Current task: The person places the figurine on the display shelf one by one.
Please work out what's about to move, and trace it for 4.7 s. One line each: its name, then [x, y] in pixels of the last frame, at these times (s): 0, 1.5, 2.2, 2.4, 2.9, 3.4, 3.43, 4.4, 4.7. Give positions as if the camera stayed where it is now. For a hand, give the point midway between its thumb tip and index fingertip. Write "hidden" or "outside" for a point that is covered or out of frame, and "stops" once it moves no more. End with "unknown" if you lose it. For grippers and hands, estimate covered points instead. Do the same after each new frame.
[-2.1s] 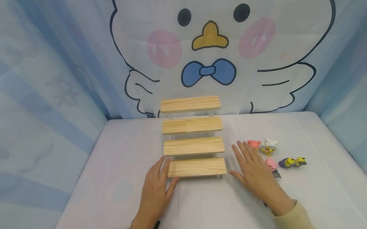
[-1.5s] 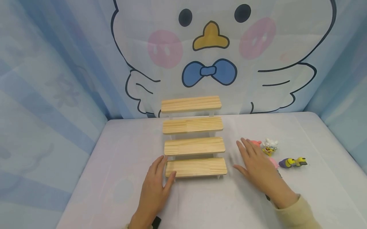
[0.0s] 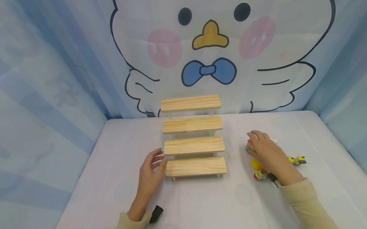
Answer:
pink-hooded figurine with green base: [251, 147] [251, 147] [251, 146] [251, 146] [251, 146] [251, 145] [251, 145] [247, 139] [243, 135]
right hand: [248, 144] [250, 147] [250, 146] [250, 146] [250, 147] [248, 147] [249, 147] [245, 138] [241, 135]

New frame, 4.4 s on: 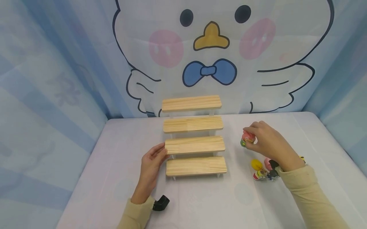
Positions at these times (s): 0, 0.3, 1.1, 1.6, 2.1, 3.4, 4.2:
pink-hooded figurine with green base: [248, 139] [243, 135] [235, 130] [230, 127] [226, 123] [208, 113] [197, 105]
right hand: [245, 138] [242, 135] [234, 129] [229, 125] [225, 123] [208, 112] [197, 104]

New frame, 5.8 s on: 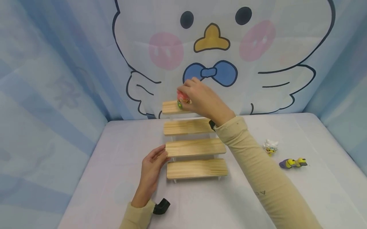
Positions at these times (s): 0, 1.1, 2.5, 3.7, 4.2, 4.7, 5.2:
right hand: [181, 98] [179, 97] [186, 97] [206, 108] [213, 114] [220, 118] [228, 122]

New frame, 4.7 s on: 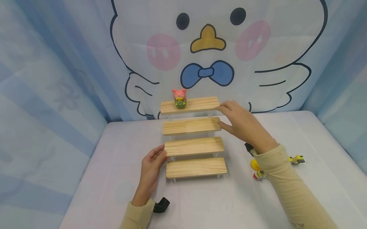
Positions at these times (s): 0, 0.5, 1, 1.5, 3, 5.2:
white-hooded yellow figurine: [267, 145] [267, 145] [267, 145] [267, 145] [267, 145] [260, 138]
right hand: [218, 117] [225, 121] [233, 126] [242, 131] [261, 143] [256, 137]

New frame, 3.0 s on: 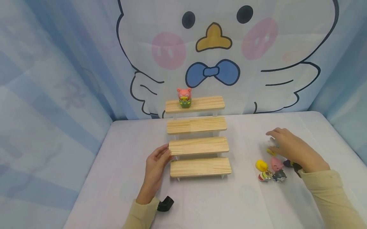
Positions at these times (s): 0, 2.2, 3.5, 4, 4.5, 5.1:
white-hooded yellow figurine: [274, 146] [266, 138] [254, 127] [248, 122] [243, 118] [236, 113]
right hand: [267, 143] [261, 138] [249, 126] [243, 121] [239, 118] [233, 112]

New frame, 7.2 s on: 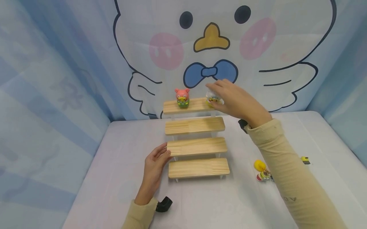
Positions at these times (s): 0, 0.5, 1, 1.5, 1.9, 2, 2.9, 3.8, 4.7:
right hand: [209, 96] [206, 94] [204, 94] [204, 94] [205, 93] [206, 93] [219, 103] [233, 121] [241, 139]

